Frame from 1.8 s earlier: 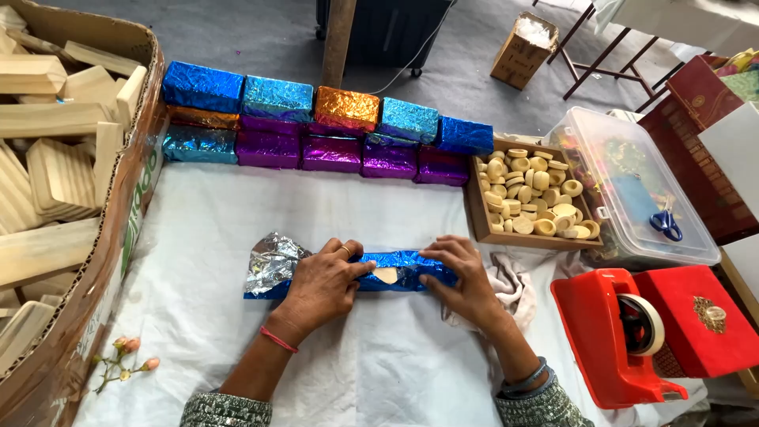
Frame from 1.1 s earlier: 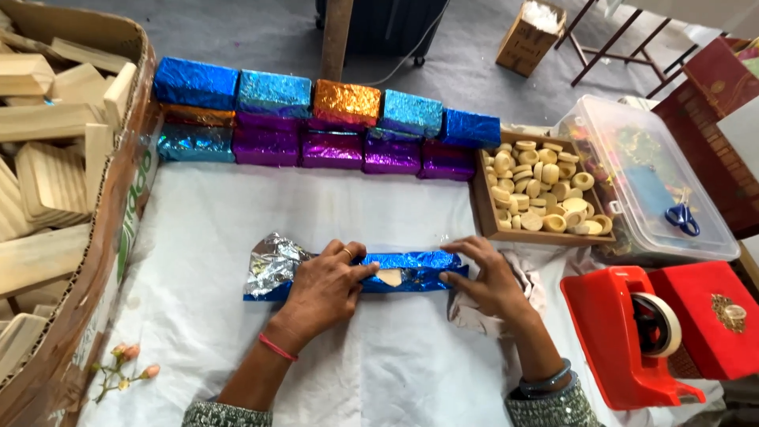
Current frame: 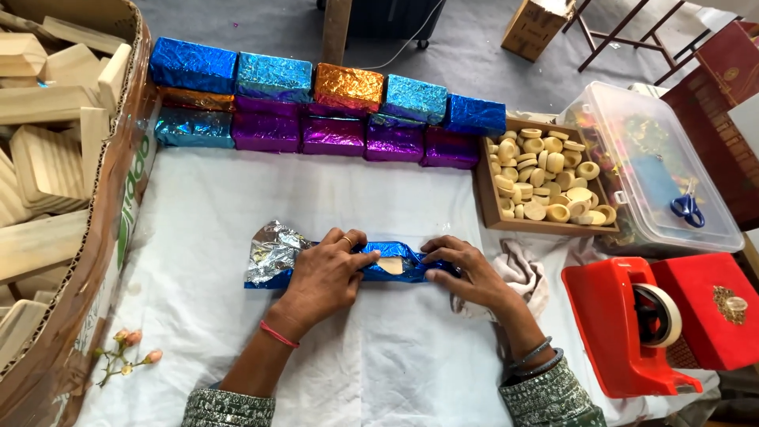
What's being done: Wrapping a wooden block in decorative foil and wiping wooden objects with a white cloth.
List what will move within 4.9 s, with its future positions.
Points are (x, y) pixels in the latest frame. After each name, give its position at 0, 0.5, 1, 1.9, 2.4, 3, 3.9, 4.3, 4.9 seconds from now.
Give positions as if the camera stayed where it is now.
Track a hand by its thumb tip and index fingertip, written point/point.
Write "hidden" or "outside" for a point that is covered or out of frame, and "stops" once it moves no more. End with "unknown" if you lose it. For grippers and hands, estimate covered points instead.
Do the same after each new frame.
right hand: (428, 276)/(424, 267) (414, 269)/(425, 249) (417, 258)/(427, 238) (417, 256)/(402, 238) (432, 251)/(421, 245) (398, 255)/(396, 236) (408, 253)/(402, 238) (378, 275)/(370, 255) (398, 276)/(393, 254)

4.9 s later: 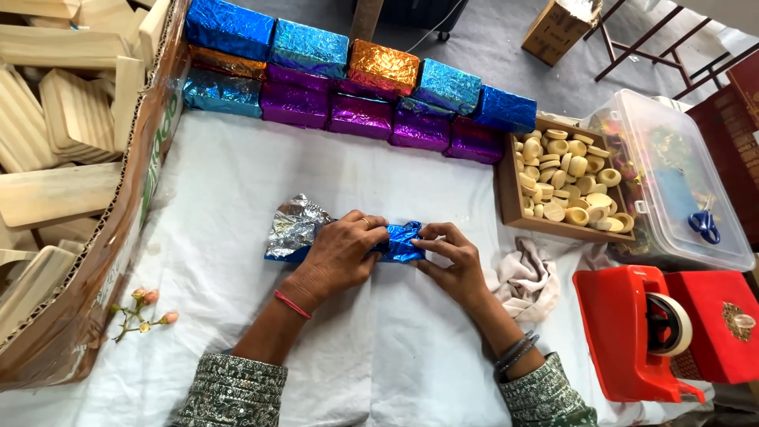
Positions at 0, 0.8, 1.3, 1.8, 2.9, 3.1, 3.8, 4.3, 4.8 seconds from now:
left hand: (376, 254)/(384, 239) (377, 253)/(398, 242) (378, 254)/(390, 247) (377, 252)/(387, 246) (384, 257)/(378, 250) (382, 251)/(373, 251) (385, 251)/(375, 251) (382, 250)/(372, 247) (381, 249)/(378, 243)
right hand: (414, 263)/(412, 241) (401, 259)/(404, 244) (412, 254)/(420, 220) (397, 262)/(395, 246) (395, 272)/(394, 248) (402, 268)/(395, 247) (414, 232)/(413, 235) (421, 225)/(422, 205) (406, 246)/(397, 228)

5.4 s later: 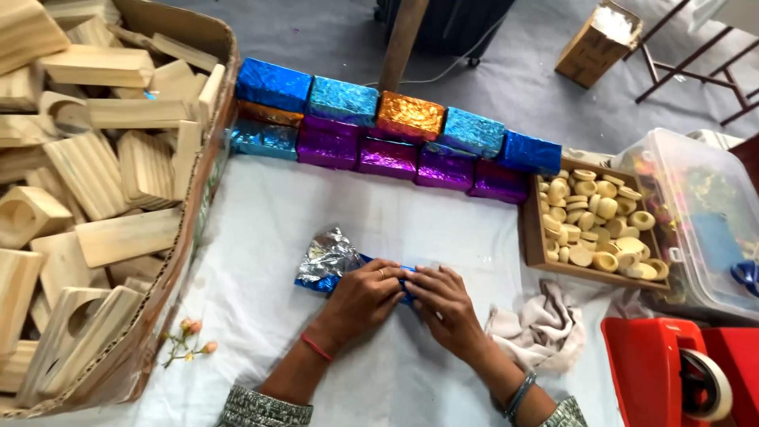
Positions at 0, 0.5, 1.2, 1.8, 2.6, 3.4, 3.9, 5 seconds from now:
wooden block in blue foil: (377, 281) (375, 278) (371, 276) (370, 276) (373, 275) (375, 274) (397, 281) (402, 285)
left hand: (401, 293)/(401, 287) (386, 266)/(379, 256) (359, 283)/(356, 273) (353, 290)/(345, 227) (339, 271)/(333, 269) (345, 255)/(333, 252) (376, 257)/(378, 250) (390, 291)/(393, 233)

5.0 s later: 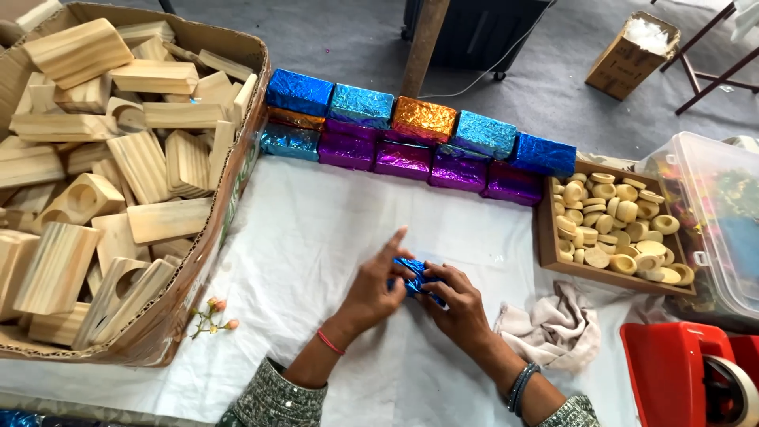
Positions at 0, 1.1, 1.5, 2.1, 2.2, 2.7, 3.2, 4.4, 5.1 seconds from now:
left hand: (400, 281)/(403, 226) (387, 260)/(388, 254) (394, 269)/(395, 259) (411, 285)/(413, 269) (412, 283)/(412, 268) (414, 285)/(413, 268) (420, 289)/(417, 265) (389, 264)/(389, 259) (410, 294)/(414, 264)
right hand: (419, 296)/(425, 287) (419, 302)/(426, 298) (422, 302)/(428, 299) (430, 287)/(436, 273) (432, 284)/(441, 266) (433, 280)/(440, 271) (439, 274)/(443, 267) (426, 289)/(420, 276) (425, 289)/(421, 277)

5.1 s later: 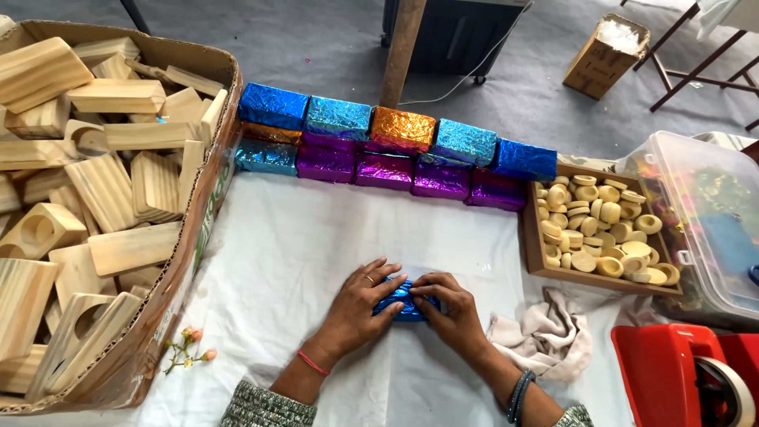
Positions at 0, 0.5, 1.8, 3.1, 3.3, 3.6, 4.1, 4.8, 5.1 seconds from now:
wooden block in blue foil: (404, 300) (409, 285) (413, 301) (406, 297) (408, 294) stops
left hand: (401, 309)/(405, 278) (407, 300)/(410, 270) (413, 316)/(417, 282) (407, 308)/(409, 289) (403, 305)/(408, 286) (407, 313)/(411, 294) stops
right hand: (417, 302)/(412, 291) (438, 277)/(437, 266) (430, 326)/(420, 307) unknown

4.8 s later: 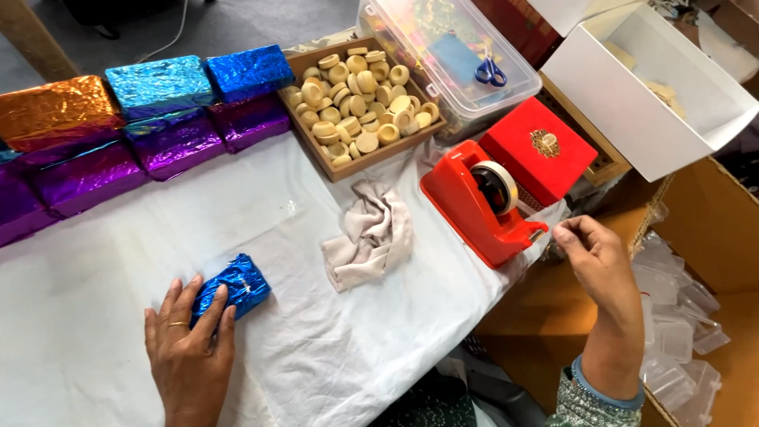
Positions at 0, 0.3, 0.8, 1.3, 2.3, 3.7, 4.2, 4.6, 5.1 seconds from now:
wooden block in blue foil: (228, 292) (228, 291) (219, 292) (213, 301) (215, 295) (229, 290) (226, 289) (204, 275) (221, 293)
piece of clear tape: (550, 234) (540, 241) (533, 246) hidden hidden hidden hidden hidden hidden
left hand: (232, 312)/(224, 290) (232, 312)/(224, 290) (224, 311)/(215, 288) (224, 313)/(214, 290) (227, 305)/(216, 284) (231, 307)/(218, 284) (167, 296)/(158, 294) (142, 303)/(149, 301) (171, 301)/(156, 294)
right hand: (560, 230)/(558, 235) (547, 245)/(541, 246) (540, 247)/(541, 245) (290, 293)/(286, 284) (236, 277)/(234, 263) (261, 267)/(251, 245) (264, 269)/(256, 251) (254, 264)/(243, 241) (256, 272)/(248, 246)

